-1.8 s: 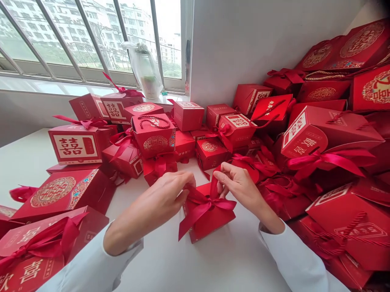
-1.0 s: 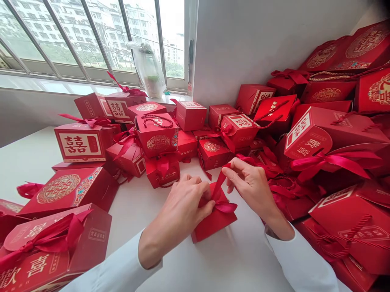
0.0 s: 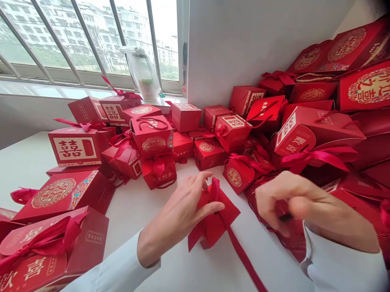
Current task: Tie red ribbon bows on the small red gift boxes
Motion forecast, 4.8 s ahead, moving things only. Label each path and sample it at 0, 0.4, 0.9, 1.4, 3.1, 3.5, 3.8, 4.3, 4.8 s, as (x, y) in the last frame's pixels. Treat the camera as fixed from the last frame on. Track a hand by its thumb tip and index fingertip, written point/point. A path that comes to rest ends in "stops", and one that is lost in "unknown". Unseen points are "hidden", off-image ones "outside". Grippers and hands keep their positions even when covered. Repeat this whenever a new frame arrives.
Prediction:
red satin ribbon: (222, 215) (213, 206) (212, 206) (216, 208) (214, 208) (216, 208) (216, 203) (214, 208) (214, 207)
left hand: (222, 202)/(216, 188) (201, 186)/(199, 196) (182, 220)/(187, 204) (201, 214)/(209, 222) unknown

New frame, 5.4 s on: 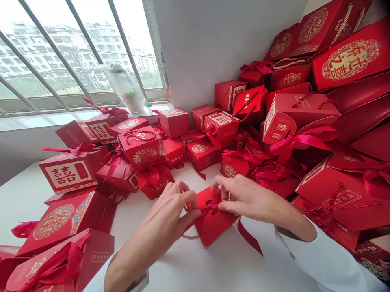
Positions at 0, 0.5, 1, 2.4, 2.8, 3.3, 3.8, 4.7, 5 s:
small red gift box with gold rope handle: (213, 216) (213, 216) (212, 217) (218, 219) (219, 218) (219, 221) (219, 220) (219, 226) (221, 219)
red satin ribbon: (213, 208) (212, 208) (212, 209) (216, 205) (218, 205) (224, 202) (217, 194) (209, 201) (220, 195)
left hand: (196, 208)/(192, 216) (197, 212)/(193, 219) (195, 207)/(193, 216) (203, 211)/(194, 222) (213, 220)/(209, 220) (225, 204)/(230, 208) (216, 198)/(221, 199) (220, 200)/(213, 182) (220, 204)/(215, 179)
right hand: (222, 204)/(220, 202) (220, 205)/(221, 201) (224, 210)/(226, 206) (223, 190)/(215, 183) (224, 192)/(216, 187) (222, 194)/(216, 186) (224, 186)/(218, 173) (211, 201)/(203, 179) (235, 171)/(220, 161)

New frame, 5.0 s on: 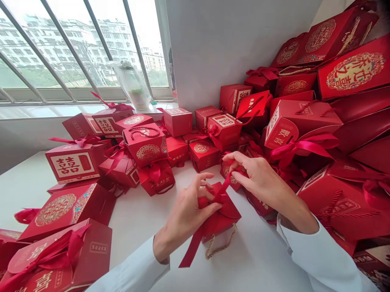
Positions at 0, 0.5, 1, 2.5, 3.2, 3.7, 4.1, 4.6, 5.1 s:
small red gift box with gold rope handle: (219, 219) (218, 223) (213, 224) (212, 221) (211, 220) (212, 221) (212, 220) (216, 221) (218, 221)
red satin ribbon: (219, 195) (214, 197) (210, 194) (212, 194) (211, 198) (209, 199) (210, 198) (212, 195) (215, 195)
left hand: (219, 204)/(215, 179) (218, 204)/(210, 170) (211, 199)/(215, 187) (208, 188)/(211, 188) (208, 196)/(211, 186) (206, 198)/(208, 184) (206, 199)/(206, 182) (213, 202)/(212, 182) (219, 201)/(212, 184)
right hand: (235, 173)/(222, 162) (220, 177)/(215, 182) (223, 201)/(219, 207) (220, 195)/(212, 192) (215, 194)/(217, 197) (215, 197)/(214, 201) (215, 199)/(218, 202) (214, 194)/(215, 198) (218, 195)/(218, 197)

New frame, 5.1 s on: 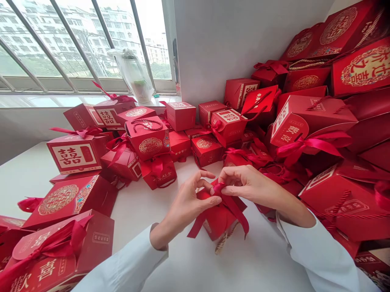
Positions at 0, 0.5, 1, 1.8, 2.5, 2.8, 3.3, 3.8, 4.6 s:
red satin ribbon: (218, 191) (219, 191) (223, 190) (223, 195) (226, 192) (225, 192) (228, 192) (229, 191) (216, 196)
left hand: (222, 197)/(216, 179) (224, 197)/(217, 180) (224, 200)/(222, 189) (226, 202)/(222, 199) (225, 194)/(222, 200) (227, 198)/(221, 200) (227, 198)/(225, 201) (225, 199)/(226, 200) (221, 191)/(222, 192)
right hand: (222, 190)/(221, 192) (224, 185)/(219, 170) (232, 172)/(227, 165) (228, 187)/(232, 193) (232, 184)/(224, 179) (230, 183)/(225, 179) (230, 181)/(231, 185) (229, 177)/(232, 176) (224, 197)/(218, 192)

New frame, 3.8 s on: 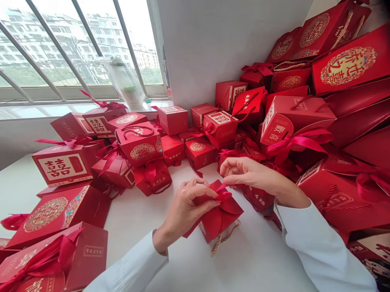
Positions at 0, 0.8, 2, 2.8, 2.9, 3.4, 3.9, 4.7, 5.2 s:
red satin ribbon: (222, 193) (210, 199) (211, 191) (210, 192) (210, 193) (209, 196) (208, 195) (208, 197) (208, 198)
left hand: (219, 202)/(220, 203) (214, 194)/(215, 194) (207, 188)/(212, 181) (202, 195)/(210, 187) (203, 197)/(211, 189) (204, 197)/(205, 180) (203, 194)/(206, 180) (209, 196)/(207, 182) (204, 197)/(203, 182)
right hand: (221, 180)/(224, 178) (217, 200)/(211, 195) (220, 194)/(212, 183) (219, 191)/(210, 186) (218, 191)/(213, 189) (219, 193)/(218, 194) (217, 193)/(217, 194) stops

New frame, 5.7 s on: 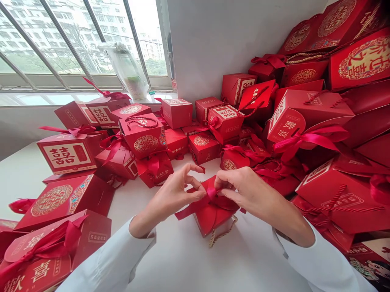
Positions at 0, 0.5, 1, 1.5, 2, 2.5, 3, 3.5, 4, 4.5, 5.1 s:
red satin ribbon: (211, 194) (212, 193) (215, 193) (217, 194) (217, 190) (217, 189) (215, 189) (214, 188) (213, 188) (214, 189) (214, 193)
left hand: (203, 192)/(205, 176) (213, 202)/(212, 177) (213, 194)/(213, 177) (213, 194)/(213, 175) (216, 197)/(215, 177) (216, 193)/(215, 177) (212, 189)/(213, 175) (212, 187)/(213, 175) (210, 188)/(213, 180) (212, 186)/(214, 181) (211, 191)/(212, 183)
right hand: (227, 190)/(219, 197) (221, 189)/(214, 193) (221, 201)/(209, 179) (225, 201)/(209, 177) (225, 191)/(211, 172) (226, 187)/(213, 176) (222, 196)/(210, 173) (221, 194)/(206, 177) (219, 191)/(207, 179) (218, 191)/(213, 191) (217, 191)/(221, 195)

